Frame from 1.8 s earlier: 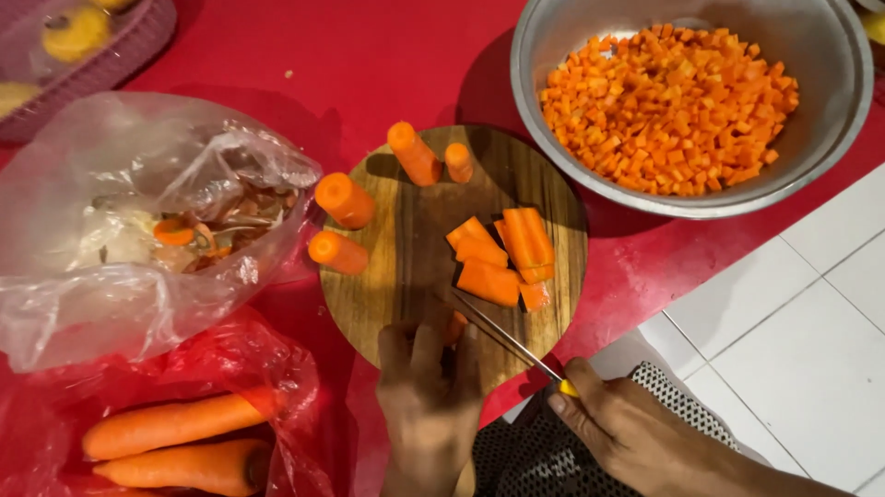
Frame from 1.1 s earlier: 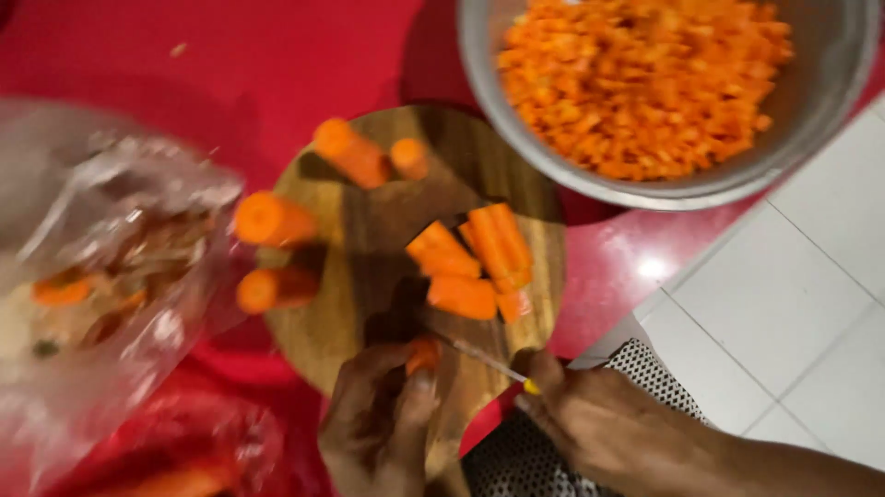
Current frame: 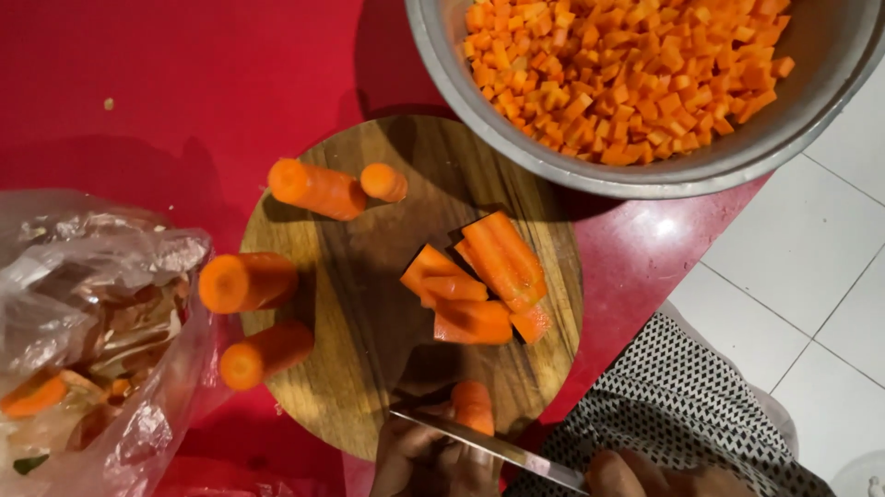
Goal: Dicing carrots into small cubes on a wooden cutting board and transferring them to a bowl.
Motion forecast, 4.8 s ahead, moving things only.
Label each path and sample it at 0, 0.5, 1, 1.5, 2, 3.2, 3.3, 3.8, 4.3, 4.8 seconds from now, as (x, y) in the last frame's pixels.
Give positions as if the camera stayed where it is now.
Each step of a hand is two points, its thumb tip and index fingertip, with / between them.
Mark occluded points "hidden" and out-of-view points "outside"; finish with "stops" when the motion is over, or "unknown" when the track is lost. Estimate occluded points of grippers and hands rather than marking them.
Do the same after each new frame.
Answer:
yellow-handled knife: (512, 454) (511, 434) (520, 405) (515, 448) (516, 420) (504, 432) (498, 428) (504, 407) (464, 341) (473, 272)
slim carrot section: (473, 409) (474, 409) (473, 408) (472, 406) (474, 407) (470, 415) (470, 412) (471, 413) (483, 385) (418, 303)
left hand: (477, 448)/(460, 436) (476, 440)/(470, 420) (478, 443)/(463, 422) (482, 437)/(457, 440) (480, 444)/(460, 431) (483, 451)/(464, 454) (483, 452)/(464, 452) (477, 448)/(456, 452) (512, 424)/(424, 385) (435, 333)/(423, 294)
right hand: (601, 451)/(614, 471) (566, 478)/(582, 465) (557, 449)/(558, 426) outside/(598, 479) (572, 484)/(565, 440) (559, 486)/(588, 454) (552, 486)/(583, 457) (593, 452)/(596, 455) (522, 387)/(519, 361) (527, 337)/(559, 333)

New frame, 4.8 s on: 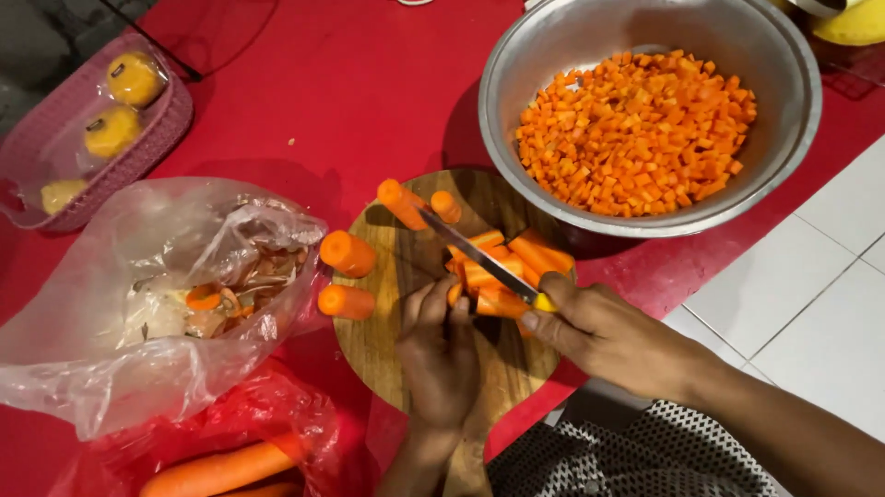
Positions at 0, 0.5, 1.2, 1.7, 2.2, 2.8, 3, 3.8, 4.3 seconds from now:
yellow-handled knife: (495, 269) (504, 316) (521, 325) (533, 332) (510, 369) (548, 373) (549, 373) (495, 411) (499, 417)
slim carrot section: (455, 291) (456, 341) (448, 307) (441, 282) stops
thick carrot section: (346, 302) (346, 302) (346, 302) (354, 290) (460, 361) (480, 385) (480, 385) (473, 375) (477, 378)
left hand: (461, 303)/(458, 276) (450, 345)/(460, 320) (448, 314)/(438, 292) (369, 306)/(324, 272) (454, 363)/(450, 345) (403, 396)/(408, 391) (338, 393)/(338, 396) (469, 381)/(458, 382) (472, 383)/(462, 384)
right hand: (524, 320)/(551, 328) (535, 368)/(554, 378) (554, 383)/(573, 385) (573, 386)/(587, 388) (549, 423)/(566, 414) (585, 430)/(593, 411) (589, 438)/(608, 428) (552, 416)/(583, 446) (551, 433)/(587, 466)

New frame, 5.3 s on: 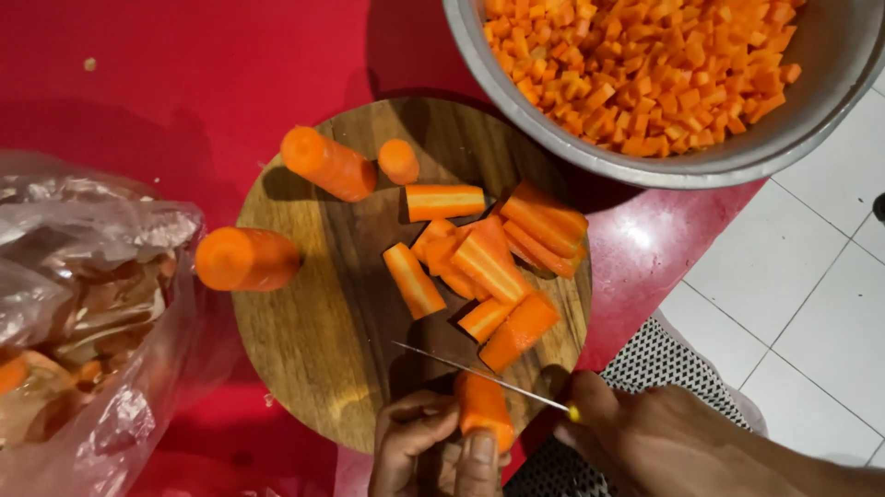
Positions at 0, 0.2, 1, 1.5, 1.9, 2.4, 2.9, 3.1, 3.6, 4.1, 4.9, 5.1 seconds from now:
yellow-handled knife: (505, 384) (518, 438) (528, 411) (518, 388) (517, 435) (532, 434) (501, 365) (525, 416) (517, 427) (520, 413) (529, 323) (550, 314)
thick carrot section: (484, 410) (481, 400) (483, 410) (480, 410) (481, 405) (484, 410) (483, 411) (480, 412) (480, 410) (480, 409) (469, 397) (447, 361)
left hand: (482, 435)/(462, 416) (487, 426)/(466, 417) (484, 432)/(472, 406) (481, 435)/(467, 425) (492, 434)/(465, 437) (486, 438)/(466, 433) (484, 438)/(468, 432) (482, 432)/(464, 441) (481, 439)/(469, 453) (483, 438)/(470, 451) (511, 382)/(462, 355) (489, 375)/(460, 389)
right hand: (564, 444)/(577, 415) (584, 466)/(635, 483) (590, 431)/(590, 414) (572, 449)/(592, 427) (590, 478)/(635, 474) (569, 459)/(613, 444) (557, 420)/(572, 385) (585, 465)/(612, 434) (584, 470)/(619, 444) (606, 427)/(588, 403) (591, 390)/(609, 393) (604, 383)/(643, 393)

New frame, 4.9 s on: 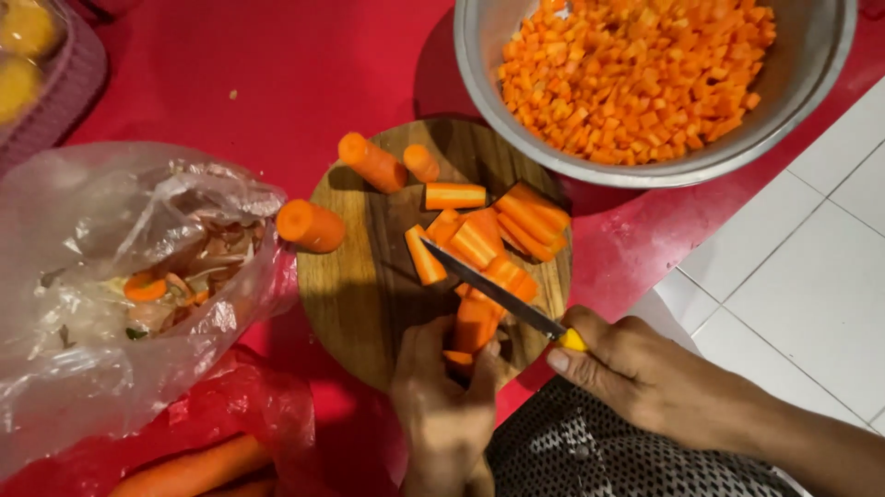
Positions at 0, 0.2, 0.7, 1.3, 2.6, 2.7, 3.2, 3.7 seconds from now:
yellow-handled knife: (512, 301) (530, 296) (538, 302) (555, 297) (487, 374) (487, 375) (489, 391) (484, 382)
thick carrot section: (459, 359) (449, 332) (452, 278) (439, 216) (452, 399) (457, 399) (454, 406) (452, 406)
left hand: (488, 344)/(453, 318) (476, 341)/(453, 352) (455, 282)/(460, 293) (445, 224)/(448, 225) (446, 414)/(438, 381) (451, 417)/(440, 387) (450, 420)/(437, 400) (470, 427)/(434, 401)
right hand: (554, 358)/(576, 369) (569, 357)/(607, 373) (574, 356)/(607, 373) (589, 357)/(589, 374) (528, 425)/(549, 415) (525, 427)/(549, 419) (539, 459)/(563, 450) (533, 460)/(556, 453)

